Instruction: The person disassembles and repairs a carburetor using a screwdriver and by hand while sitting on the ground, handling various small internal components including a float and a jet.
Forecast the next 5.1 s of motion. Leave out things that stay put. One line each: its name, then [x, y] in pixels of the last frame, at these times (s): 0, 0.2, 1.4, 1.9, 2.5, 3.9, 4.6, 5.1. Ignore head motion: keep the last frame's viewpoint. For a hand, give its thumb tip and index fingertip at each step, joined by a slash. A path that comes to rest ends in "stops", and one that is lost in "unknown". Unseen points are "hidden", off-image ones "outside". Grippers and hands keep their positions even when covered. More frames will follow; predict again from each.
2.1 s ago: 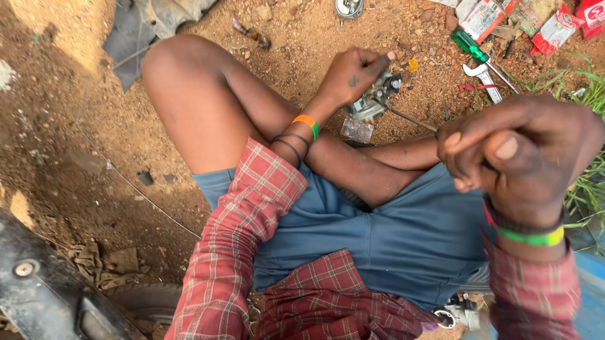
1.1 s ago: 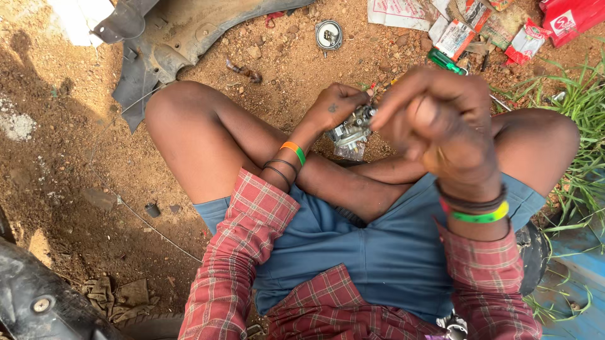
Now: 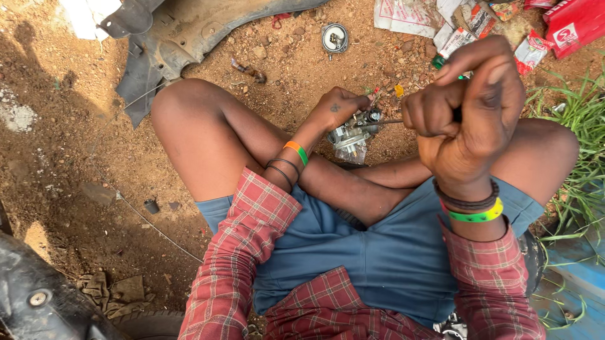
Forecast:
silver metal carburetor: [354, 130] [354, 127] [339, 105] [341, 102] [339, 101] [343, 99] [370, 114] [388, 110]
long screwdriver with dark green handle: [399, 122] [412, 117] [383, 151] [391, 154] [566, 195] hidden [408, 103] [429, 97]
left hand: [369, 100]/[366, 111] [365, 93]/[363, 101] [338, 72]/[340, 76] [335, 65]/[335, 78] [333, 64]/[333, 81] [342, 64]/[337, 88] [357, 81]/[378, 96] [379, 103]/[379, 92]
right hand: [493, 75]/[438, 93] [537, 73]/[478, 85] [425, 186]/[400, 150] [408, 179]/[410, 153] [546, 198]/[524, 234] [459, 193]/[456, 176] [374, 141]/[401, 99] [389, 130]/[412, 96]

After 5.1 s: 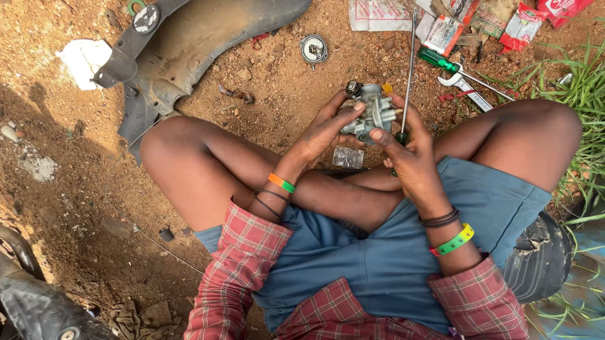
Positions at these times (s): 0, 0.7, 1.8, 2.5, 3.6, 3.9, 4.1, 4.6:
silver metal carburetor: [370, 112] [351, 113] [339, 115] [353, 124] stops
long screwdriver with dark green handle: [407, 94] [383, 108] [449, 141] [421, 113] [410, 121] [408, 121] [403, 122] [402, 123]
left hand: [359, 107]/[361, 94] [350, 97]/[358, 83] [339, 90]/[335, 102] [360, 102]/[350, 115] [360, 106]/[352, 117] [361, 105]/[349, 116] [360, 105]/[345, 116] [361, 106]/[346, 121]
right hand: [371, 134]/[391, 95] [355, 144]/[371, 112] [480, 137]/[517, 118] [581, 89]/[490, 118] [557, 98]/[473, 117] [549, 99]/[472, 113] [543, 89]/[463, 122] [542, 108]/[461, 122]

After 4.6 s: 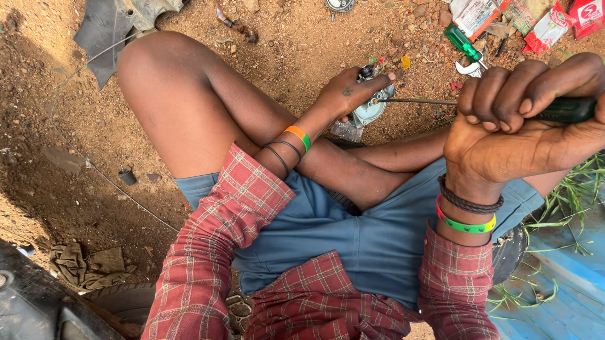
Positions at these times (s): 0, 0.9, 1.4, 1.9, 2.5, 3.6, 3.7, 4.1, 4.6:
silver metal carburetor: [372, 99] [367, 100] [365, 94] [356, 57] [357, 56] [356, 61] [356, 55] [354, 62] [357, 60]
long screwdriver with dark green handle: [454, 103] [433, 121] [438, 124] [426, 150] [406, 154] [382, 163] [408, 153] [396, 140] [374, 147]
left hand: [393, 76]/[364, 90] [384, 81]/[358, 72] [380, 77]/[357, 65] [376, 56]/[348, 41] [375, 61]/[349, 43] [347, 31]/[348, 38] [342, 26]/[342, 26] [333, 23]/[348, 29] [333, 26]/[351, 35]
right hand: outside/[533, 116] [586, 133]/[510, 134] [584, 141]/[508, 140] [445, 177]/[453, 154] [419, 185]/[416, 160] [390, 183]/[370, 178] [408, 187]/[387, 178] [407, 176]/[385, 166] [384, 175]/[368, 167]

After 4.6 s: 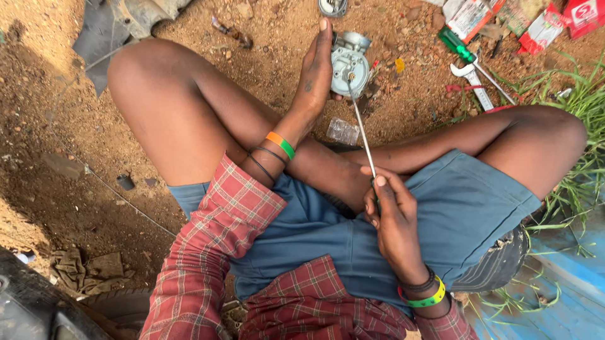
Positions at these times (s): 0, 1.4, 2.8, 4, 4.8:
silver metal carburetor: [349, 64] [352, 65] [358, 63] [357, 66] [364, 63]
long screwdriver with dark green handle: [367, 151] [364, 154] [365, 141] [371, 137] [386, 153]
left hand: [323, 30]/[344, 39] [325, 28]/[350, 36] [335, 31]/[350, 32] [337, 37]/[356, 37] [363, 43]/[363, 35]
right hand: [378, 180]/[362, 172] [370, 187]/[373, 159] [372, 178]/[376, 151] [377, 172]/[382, 151] [399, 181]/[393, 161]

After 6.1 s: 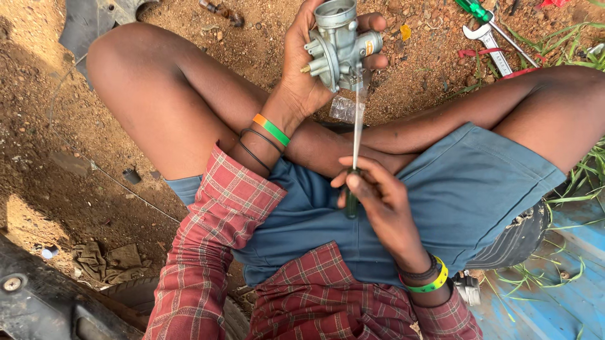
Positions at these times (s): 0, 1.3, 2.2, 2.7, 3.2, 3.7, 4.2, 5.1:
silver metal carburetor: [338, 47] [339, 43] [347, 57] [339, 52] [336, 52] [335, 50] [337, 55] [345, 69]
long screwdriver with dark green handle: [356, 146] [390, 143] [406, 145] [384, 146] [385, 144] [390, 152] [387, 163] [391, 172]
left hand: outside/[351, 10] outside/[362, 4] [341, 3]/[376, 34] outside/[366, 20] outside/[359, 24] [309, 3]/[349, 26] [316, 7]/[355, 32] [359, 31]/[367, 55]
right hand: [353, 181]/[344, 161] [392, 181]/[400, 158] [419, 178]/[419, 158] [395, 175]/[386, 159] [396, 180]/[391, 162] [400, 190]/[399, 171] [396, 203]/[400, 182] [403, 209]/[406, 190]

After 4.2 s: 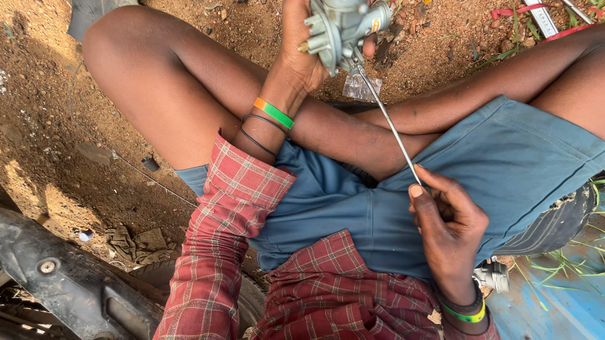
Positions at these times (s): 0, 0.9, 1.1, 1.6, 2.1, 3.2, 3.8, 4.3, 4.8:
silver metal carburetor: [341, 30] [350, 46] [356, 54] [362, 60] [366, 72] [338, 13] [337, 24] [358, 36] [359, 41]
long screwdriver with dark green handle: [402, 147] [407, 158] [413, 158] [415, 156] [413, 160] [451, 118] [420, 136] [422, 138] [424, 139]
left hand: outside/[360, 2] [363, 0]/[376, 28] [366, 7]/[374, 34] [376, 26]/[373, 42] [388, 30]/[392, 46] outside outside outside/[389, 12] outside/[393, 2]
right hand: [413, 191]/[417, 168] [421, 197]/[424, 176] [426, 192]/[429, 170] [431, 190]/[428, 167] [424, 184]/[422, 161] [431, 170]/[431, 150] [429, 176]/[443, 146] [439, 177]/[450, 149] [434, 166]/[439, 159]

